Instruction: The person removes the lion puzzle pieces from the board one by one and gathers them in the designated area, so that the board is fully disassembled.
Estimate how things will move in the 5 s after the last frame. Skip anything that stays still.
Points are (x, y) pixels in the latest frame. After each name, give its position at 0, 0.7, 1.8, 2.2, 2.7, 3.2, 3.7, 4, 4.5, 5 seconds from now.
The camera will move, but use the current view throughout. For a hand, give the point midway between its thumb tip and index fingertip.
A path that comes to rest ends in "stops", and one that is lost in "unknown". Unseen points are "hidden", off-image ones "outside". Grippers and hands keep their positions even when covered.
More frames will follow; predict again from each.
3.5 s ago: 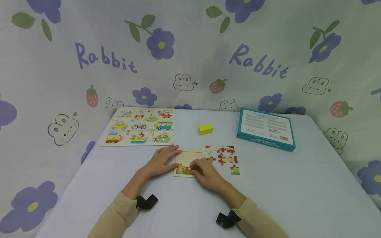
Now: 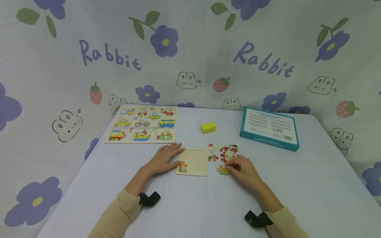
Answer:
right hand: (223, 168) (225, 167) (226, 165) (223, 166) (215, 164) (204, 162) (191, 164) (184, 168) (182, 170) (182, 171)

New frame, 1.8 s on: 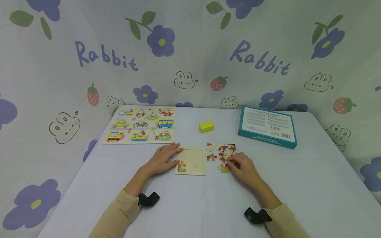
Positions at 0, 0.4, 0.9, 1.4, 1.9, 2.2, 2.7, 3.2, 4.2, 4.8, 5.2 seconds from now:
right hand: (224, 164) (221, 165) (213, 163) (202, 162) (190, 163) (183, 168) (181, 170) (181, 171) (183, 171) (183, 170) (186, 165)

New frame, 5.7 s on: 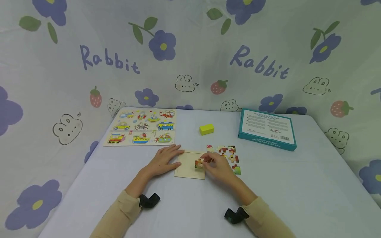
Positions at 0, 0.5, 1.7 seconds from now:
orange and green lion puzzle corner piece: (199, 163) (210, 163) hidden
right hand: (198, 162) (208, 162) unknown

